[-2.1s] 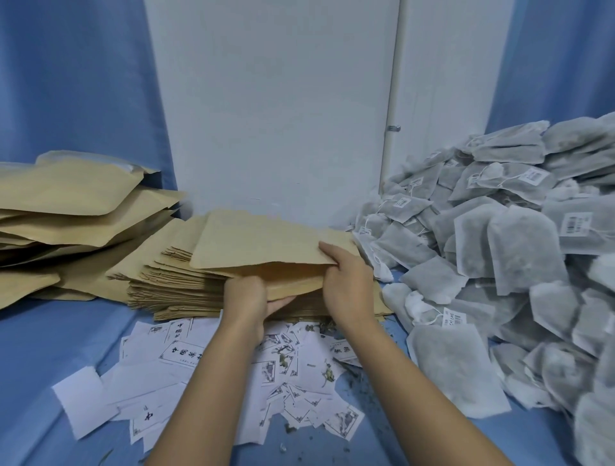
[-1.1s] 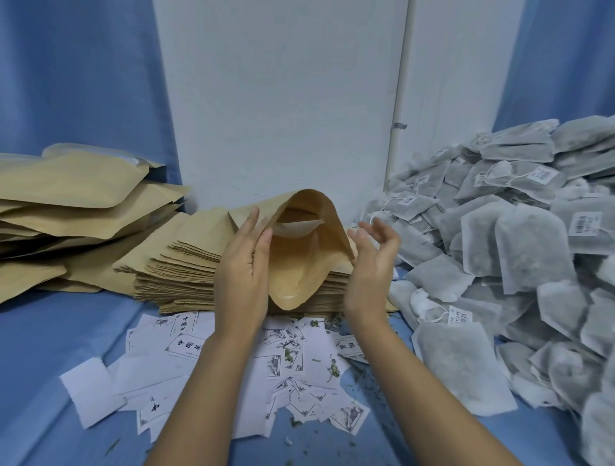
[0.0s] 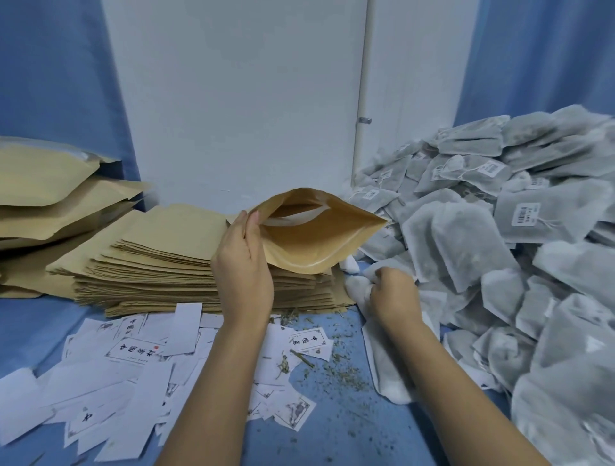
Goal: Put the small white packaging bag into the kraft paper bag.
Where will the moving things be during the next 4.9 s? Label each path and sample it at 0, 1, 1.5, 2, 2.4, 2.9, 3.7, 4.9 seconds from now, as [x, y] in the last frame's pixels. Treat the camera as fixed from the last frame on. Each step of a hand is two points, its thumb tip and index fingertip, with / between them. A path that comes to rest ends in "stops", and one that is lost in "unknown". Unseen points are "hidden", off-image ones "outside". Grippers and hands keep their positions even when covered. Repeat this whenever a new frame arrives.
kraft paper bag: [307, 229] [305, 230] [305, 234] [289, 219] [267, 229] [286, 234] [300, 245] [301, 244]
bunch of white sachets: [394, 283] [396, 273] [391, 280] [356, 267] [348, 259] [317, 249] [292, 244] [291, 243]
bunch of white sachets: [394, 360] [394, 360] [394, 360] [394, 360] [394, 360] [394, 360] [394, 360] [374, 293]
left hand: [251, 216]/[262, 224] [247, 215]/[256, 224] [244, 217]/[254, 227] [224, 214]/[233, 220] [240, 227]/[242, 218] [285, 233]/[286, 230] [261, 230]/[268, 227] [252, 228]/[259, 230]
right hand: [385, 288]/[381, 295] [372, 267]/[371, 270] [375, 302]/[388, 287] [352, 270]/[361, 236] [352, 237]/[323, 230] [329, 244]/[338, 228] [333, 308]/[321, 331] [388, 275]/[388, 262]

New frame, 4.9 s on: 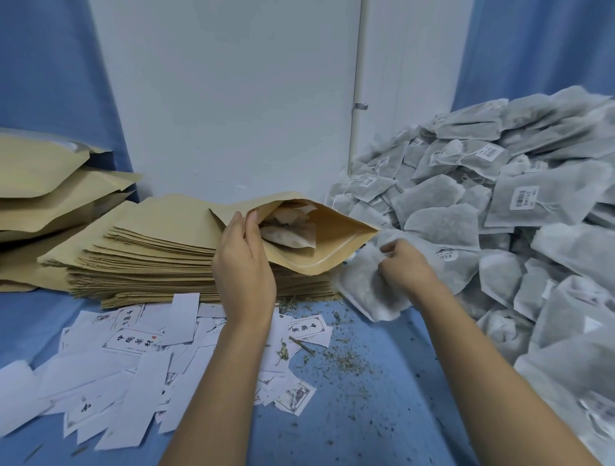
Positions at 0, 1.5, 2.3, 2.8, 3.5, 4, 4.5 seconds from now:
kraft paper bag: [298, 231] [286, 222] [286, 224] [291, 222] [293, 228] stops
bunch of white sachets: [373, 279] [344, 290] hidden hidden hidden hidden hidden
white sachet: hidden hidden [392, 291] [392, 291] [412, 303] [355, 306] [346, 275]
left hand: [248, 216]/[255, 218] [241, 218]/[241, 211] [265, 224]/[264, 217] [275, 222]/[273, 222] [259, 221]/[270, 221] [255, 222]/[271, 230] [256, 224]/[271, 233]
right hand: [386, 262]/[386, 248] [346, 279]/[322, 267] [292, 222]/[284, 231] [288, 227]/[282, 232] [354, 274]/[358, 271] [355, 282]/[382, 271] [335, 259]/[322, 259]

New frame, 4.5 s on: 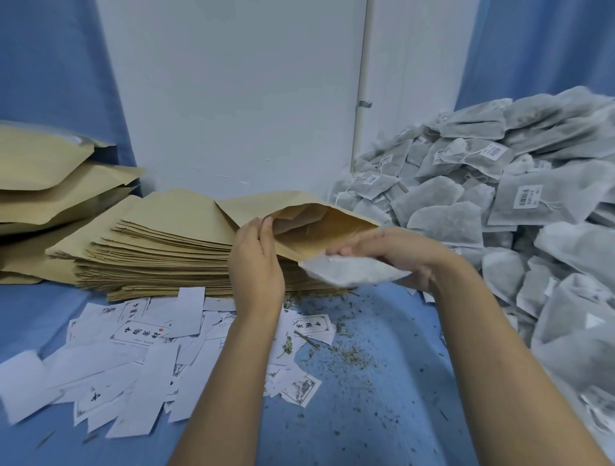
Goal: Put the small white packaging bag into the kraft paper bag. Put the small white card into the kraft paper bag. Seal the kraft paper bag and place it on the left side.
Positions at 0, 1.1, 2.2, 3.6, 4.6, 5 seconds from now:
kraft paper bag: [298, 224] [276, 211] [264, 227] [263, 228] [254, 215] [254, 215]
white sachet: [354, 270] [262, 216] [245, 218] [245, 220] hidden hidden
small white card: hidden hidden hidden [230, 310] [259, 239] hidden
left hand: [263, 219]/[277, 229] [240, 211]/[245, 208] [204, 214]/[209, 208] [197, 217]/[204, 213] [203, 219]/[208, 213] [209, 215]/[214, 210]
right hand: [340, 254]/[328, 254] [272, 216]/[278, 231] [237, 322]/[262, 314] [241, 307]/[237, 307] [262, 233]/[262, 241] [257, 227]/[258, 233]

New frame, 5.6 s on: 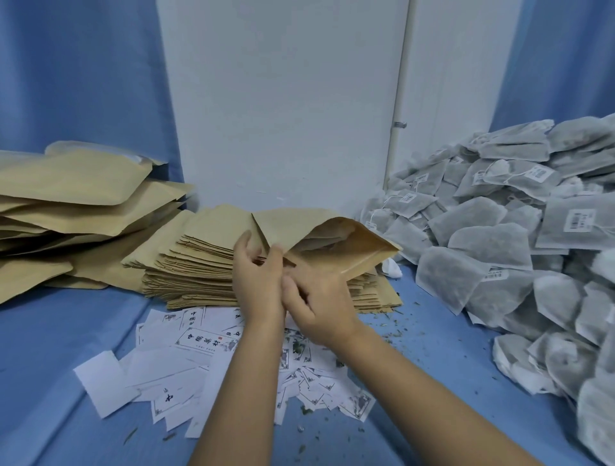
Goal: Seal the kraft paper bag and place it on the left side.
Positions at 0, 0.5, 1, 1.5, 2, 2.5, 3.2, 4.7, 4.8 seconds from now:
kraft paper bag: [317, 240] [327, 242] [321, 244] [313, 242] [294, 241] [278, 238] [234, 234] [279, 241] [247, 243]
left hand: [274, 239]/[261, 232] [293, 266]/[287, 272] [290, 257]/[290, 266] [271, 256]/[264, 263] [287, 258]/[290, 268] [284, 255]/[280, 265] [286, 267]/[290, 275] [230, 231]/[242, 240] [259, 250]/[255, 245]
right hand: [281, 271]/[290, 299] [298, 264]/[296, 266] [308, 258]/[311, 271] [319, 262]/[324, 269] [300, 264]/[308, 273] [311, 262]/[322, 274] [291, 271]/[294, 279] [326, 262]/[327, 273] [306, 268]/[309, 278]

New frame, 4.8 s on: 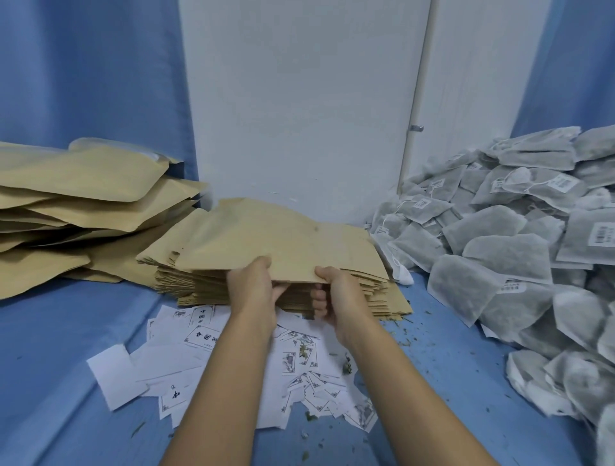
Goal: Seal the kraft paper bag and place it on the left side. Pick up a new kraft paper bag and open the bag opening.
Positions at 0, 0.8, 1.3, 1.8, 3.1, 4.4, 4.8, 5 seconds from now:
kraft paper bag: [258, 244] [59, 148] [54, 152] stops
kraft paper bag: hidden [294, 244] [294, 244] [294, 244] [297, 240] [326, 241] [343, 228] [323, 180]
left hand: [269, 252]/[265, 246] [75, 170]/[81, 171] [64, 166]/[50, 172] [232, 241]/[242, 231] [313, 267]/[332, 253] [273, 265]/[292, 229] [287, 254]/[287, 228] [290, 225]/[300, 237]
right hand: [315, 272]/[318, 282] [123, 167]/[124, 163] [158, 175]/[152, 169] [264, 267]/[286, 270] [322, 263]/[324, 257] [349, 257]/[340, 252] [314, 261]/[312, 249] [323, 270]/[300, 217]

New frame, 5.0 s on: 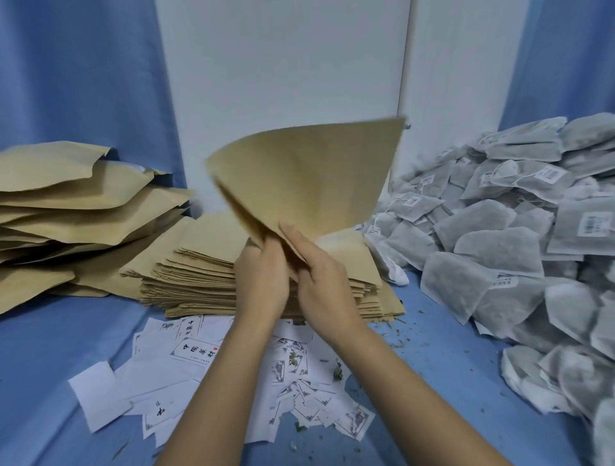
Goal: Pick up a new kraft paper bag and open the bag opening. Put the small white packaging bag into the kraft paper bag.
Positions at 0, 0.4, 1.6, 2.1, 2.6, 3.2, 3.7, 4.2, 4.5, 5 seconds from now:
kraft paper bag: [307, 183] [278, 240] [306, 246] [358, 217] [343, 216] [318, 201] [298, 204] [301, 224] [300, 228] [327, 232]
bunch of white sachets: [455, 284] [455, 284] [455, 284] [459, 283] [407, 245] [389, 220] [355, 222] [315, 235] hidden hidden
left hand: [273, 231]/[285, 242] [262, 288]/[267, 273] [270, 236]/[274, 234] [314, 222]/[314, 227] [295, 218]/[296, 226] [272, 204]/[278, 207] [270, 210]/[273, 202] [296, 233]/[291, 219] [296, 236]/[294, 224] [307, 240]/[304, 228]
right hand: [310, 274]/[283, 222] [339, 273]/[310, 228] [405, 239]/[389, 231] [421, 288]/[444, 264] [428, 262]/[414, 247] [391, 232]/[395, 244] [363, 226]/[347, 228] [331, 229]/[330, 232] [326, 228]/[312, 243] [307, 237]/[300, 252]

